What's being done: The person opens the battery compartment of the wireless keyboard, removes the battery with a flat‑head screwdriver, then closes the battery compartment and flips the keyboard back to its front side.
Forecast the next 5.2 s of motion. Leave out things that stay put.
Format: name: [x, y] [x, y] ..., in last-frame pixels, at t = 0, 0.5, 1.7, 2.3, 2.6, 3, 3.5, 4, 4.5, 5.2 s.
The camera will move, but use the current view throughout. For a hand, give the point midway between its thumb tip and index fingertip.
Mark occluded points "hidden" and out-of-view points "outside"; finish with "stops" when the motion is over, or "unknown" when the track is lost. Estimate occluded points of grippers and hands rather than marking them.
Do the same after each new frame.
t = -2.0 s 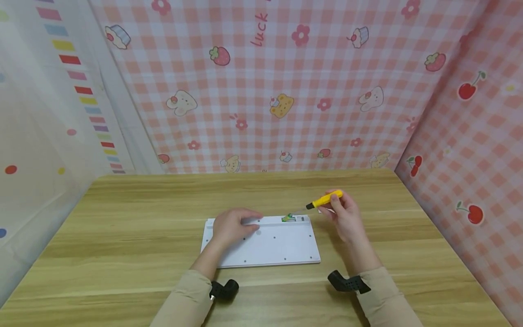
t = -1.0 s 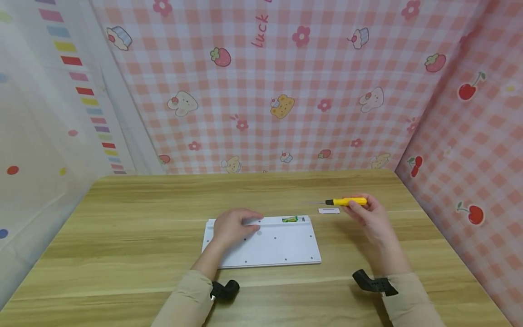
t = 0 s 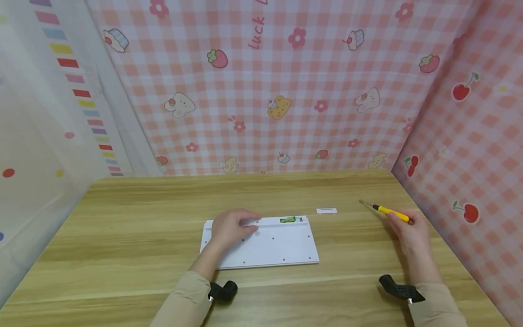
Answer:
green battery: [288, 220] [288, 220] [288, 220] [288, 220] [288, 220] [288, 220] [288, 220] [288, 220] [292, 219] [285, 204]
right hand: [383, 209] [380, 216] [383, 216] [342, 204] [309, 208] [292, 213] [289, 214] [288, 217] [294, 215] [286, 201]

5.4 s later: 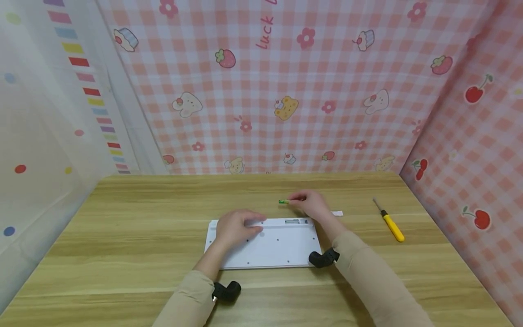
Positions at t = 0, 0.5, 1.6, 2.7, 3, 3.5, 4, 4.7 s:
right hand: [287, 199] [284, 198] [285, 199] [321, 201] [326, 206] [327, 207] stops

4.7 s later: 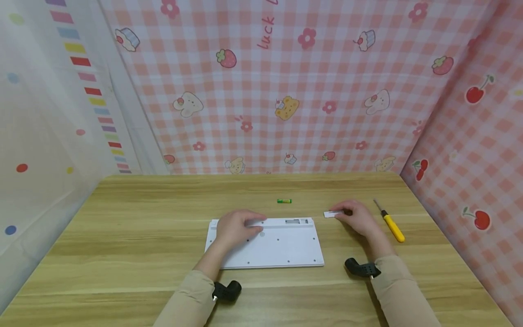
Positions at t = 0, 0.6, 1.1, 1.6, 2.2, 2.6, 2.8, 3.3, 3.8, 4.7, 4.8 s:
white battery cover: [333, 214] [329, 213] [307, 216] [296, 220] stops
right hand: [330, 210] [327, 208] [305, 211] [296, 213] [294, 214] [294, 215] [293, 217] [292, 221] [293, 221] [305, 217] [305, 218]

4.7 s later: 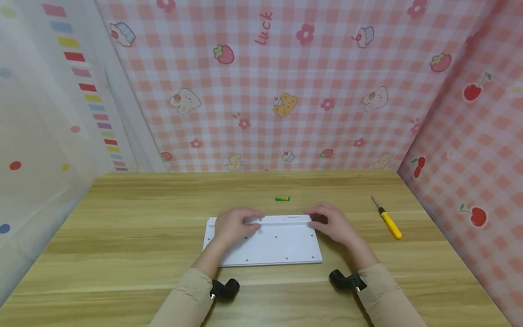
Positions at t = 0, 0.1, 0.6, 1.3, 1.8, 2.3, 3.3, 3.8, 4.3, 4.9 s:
white wireless keyboard: [262, 240] [262, 240] [262, 240] [262, 240] [262, 241] [265, 235] [271, 204] [270, 200] [282, 199] [280, 201]
left hand: [261, 218] [262, 218] [282, 233] [302, 237] [307, 236] [313, 226] [297, 176] [281, 169] [275, 168] [262, 172]
right hand: [303, 215] [303, 216] [304, 216] [310, 219] [320, 220] [326, 216] [319, 214] [311, 216] stops

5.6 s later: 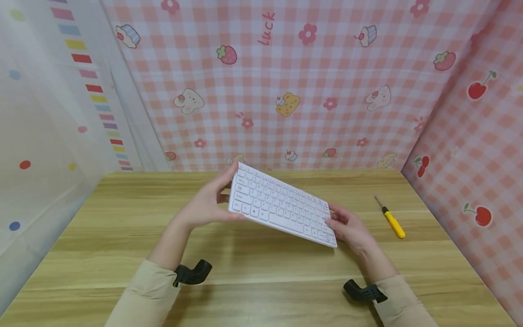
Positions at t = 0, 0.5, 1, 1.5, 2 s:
white wireless keyboard: [283, 207] [275, 216] [268, 229] [264, 234] [265, 234]
left hand: [241, 187] [232, 197] [222, 214] [220, 220] [220, 220]
right hand: [322, 211] [323, 210] [316, 214] [311, 216] [310, 217]

